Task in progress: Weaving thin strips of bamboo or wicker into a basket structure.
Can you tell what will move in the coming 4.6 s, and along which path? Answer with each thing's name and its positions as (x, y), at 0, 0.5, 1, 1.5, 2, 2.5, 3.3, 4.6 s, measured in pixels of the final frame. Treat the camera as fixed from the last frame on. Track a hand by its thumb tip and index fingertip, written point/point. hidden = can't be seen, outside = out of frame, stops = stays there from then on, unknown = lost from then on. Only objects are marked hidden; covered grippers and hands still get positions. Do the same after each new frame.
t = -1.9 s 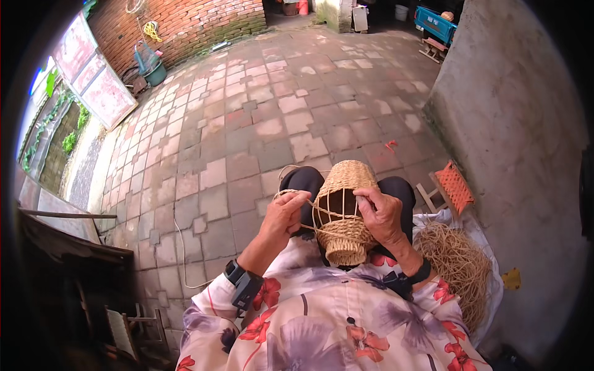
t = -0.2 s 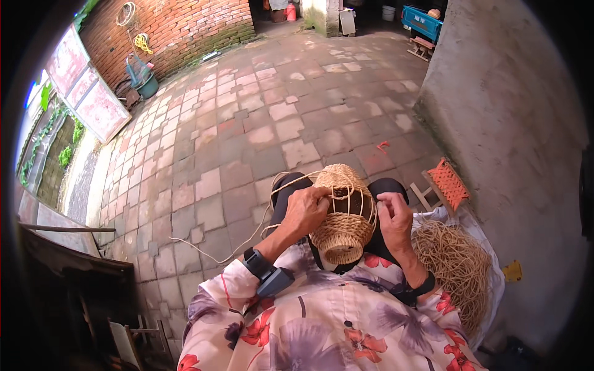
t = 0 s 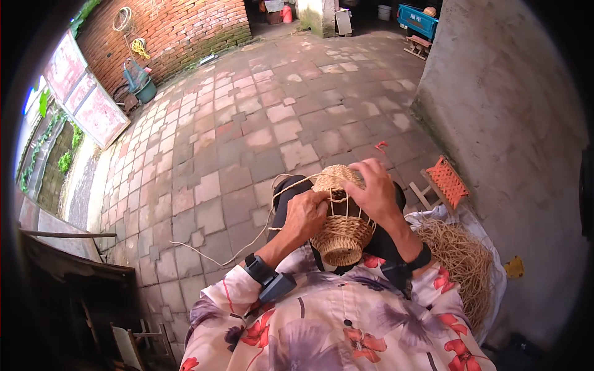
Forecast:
thin wicker weaving strand: (271, 218) (385, 186) (368, 200) (292, 208) (312, 200) (305, 226) (293, 201) (315, 199)
left hand: (324, 203)/(328, 197) (322, 202)/(325, 196) (320, 203)/(320, 196) (264, 217)/(262, 209) (293, 206)/(293, 202) (305, 212)/(307, 215) (271, 210)/(274, 200) (300, 205)/(296, 199)
right hand: (356, 177)/(359, 169) (423, 166)/(422, 163) (384, 209)/(382, 207) (350, 210)/(357, 213) (351, 209)/(360, 214) (354, 209)/(362, 214) (348, 198)/(351, 188) (350, 201)/(351, 193)

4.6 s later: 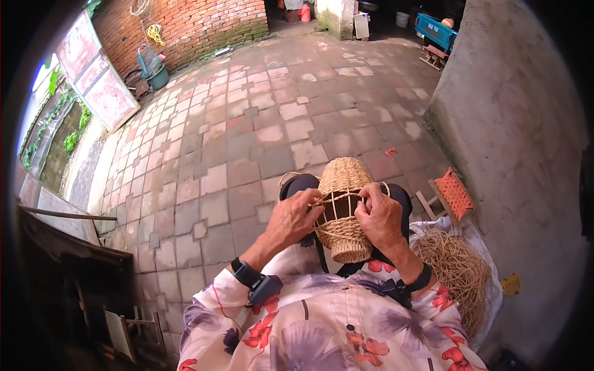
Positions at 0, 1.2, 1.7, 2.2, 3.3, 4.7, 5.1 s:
thin wicker weaving strand: (329, 199) (260, 208) (326, 201) (269, 233) (286, 205) (331, 204) (281, 200)
left hand: (314, 204)/(311, 197) (210, 218)/(211, 221) (316, 207)/(317, 203) (160, 256)/(156, 255) (333, 198)/(335, 191) (327, 204)/(333, 193) (236, 194)/(240, 186)
right hand: (364, 204)/(366, 196) (360, 202)/(369, 187) (360, 202)/(368, 188) (359, 201)/(366, 190) (374, 197)/(374, 192) (369, 202)/(372, 196) (373, 204)/(376, 197)

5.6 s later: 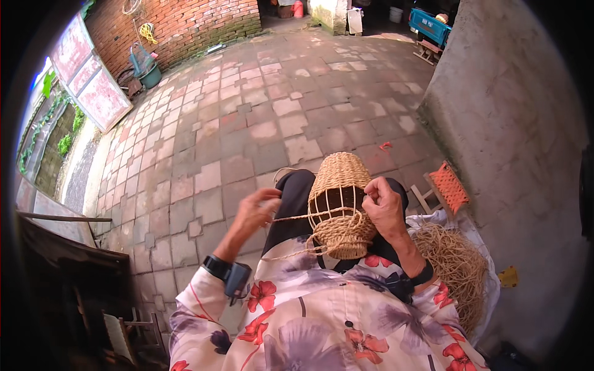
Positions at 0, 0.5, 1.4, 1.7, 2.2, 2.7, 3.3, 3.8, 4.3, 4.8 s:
thin wicker weaving strand: (292, 218) (258, 216) (401, 256) (315, 212) (295, 219) (309, 214) (274, 215) (293, 194) (302, 194) (304, 191)
left hand: (276, 201)/(277, 193) (203, 223)/(206, 222) (313, 219)/(306, 215) (305, 214)/(300, 215) (279, 219)/(275, 226) (296, 211)/(302, 224) (321, 197)/(318, 188) (277, 195)/(274, 188) (319, 220)/(314, 216) (319, 218)/(317, 212)
right hand: (367, 198)/(370, 191) (366, 194)/(370, 190) (472, 211)/(471, 209) (375, 201)/(375, 195) (371, 202)/(371, 197) (346, 187)/(351, 181) (372, 190)/(374, 187) (377, 189)/(378, 186) (341, 183)/(346, 177) (342, 184)/(341, 179)

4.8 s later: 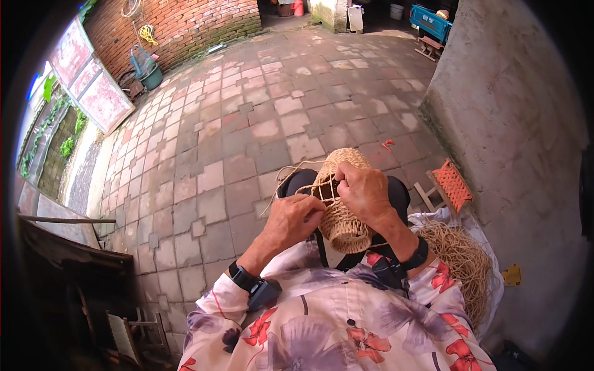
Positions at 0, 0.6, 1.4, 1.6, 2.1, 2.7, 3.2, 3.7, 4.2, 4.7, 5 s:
thin wicker weaving strand: (306, 188) (293, 172) (325, 184) (331, 185) (346, 180) (347, 182) (299, 188) (340, 184) (323, 198) (287, 198) (287, 206)
left hand: (322, 215)/(319, 210) (237, 183)/(240, 182) (332, 191)/(334, 190) (343, 191)/(342, 191) (354, 188)/(351, 187) (340, 193)/(338, 183) (284, 200)/(289, 201) (330, 195)/(335, 189) (300, 193)/(308, 179) (263, 206)/(265, 211) (242, 223)/(244, 230)
right hand: (344, 181)/(343, 177) (375, 183)/(374, 181) (370, 196)/(369, 195) (369, 197)/(367, 196) (370, 200)/(369, 198) (370, 197)/(369, 195) (372, 198)/(371, 195) (373, 203)/(373, 201) (375, 208)/(376, 205) (376, 209)/(377, 206) (386, 191)/(392, 186)

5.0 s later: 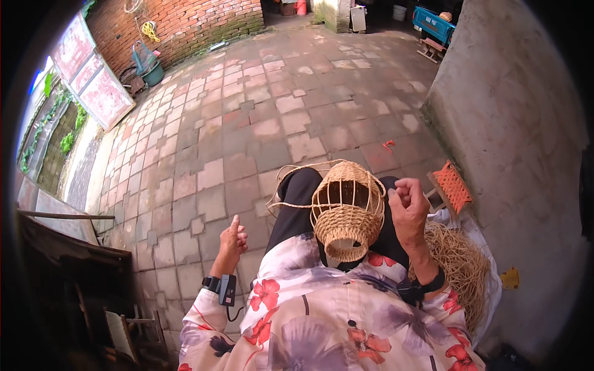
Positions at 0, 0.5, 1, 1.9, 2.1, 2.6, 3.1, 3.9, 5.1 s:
thin wicker weaving strand: (288, 205) (277, 211) (327, 210) (311, 161) (325, 186) (306, 186) (307, 187) (299, 203) (308, 184)
left hand: (242, 222)/(244, 228) (319, 200)/(322, 200) (327, 202)/(319, 197) (337, 197)/(336, 182) (334, 201)/(326, 182) (287, 203)/(293, 201) (291, 192)/(299, 191) (277, 208)/(280, 197) (320, 198)/(321, 206)
right hand: (389, 192)/(395, 187) (355, 188)/(355, 181) (373, 202)/(375, 199) (370, 201)/(371, 197) (371, 198)/(373, 195) (373, 192)/(375, 189) (377, 191)/(380, 187) (378, 199)/(381, 195) (371, 195)/(373, 192)

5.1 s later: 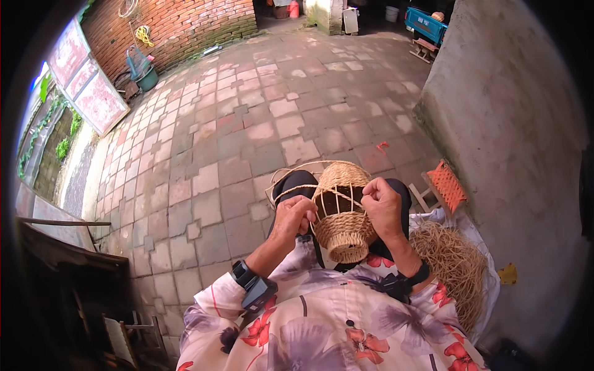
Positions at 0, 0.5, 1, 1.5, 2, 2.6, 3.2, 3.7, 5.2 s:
thin wicker weaving strand: (302, 187) (314, 188) (285, 197) (285, 206) (319, 159) (345, 168) (344, 169) (321, 199) (295, 221)
left hand: (314, 201)/(315, 208) (309, 196)/(308, 194) (297, 202)/(305, 204) (305, 211)/(307, 214) (330, 199)/(327, 196) (295, 201)/(296, 195) (298, 201)/(303, 200) (304, 201)/(309, 201) (287, 210)/(292, 210)
right hand: (365, 196)/(366, 193) (364, 198)/(364, 196) (368, 210)/(360, 206) (363, 200)/(364, 196) (367, 202)/(369, 200) (365, 225)/(355, 215) (365, 210)/(362, 204) (363, 198)/(364, 196) (338, 192)/(340, 188)

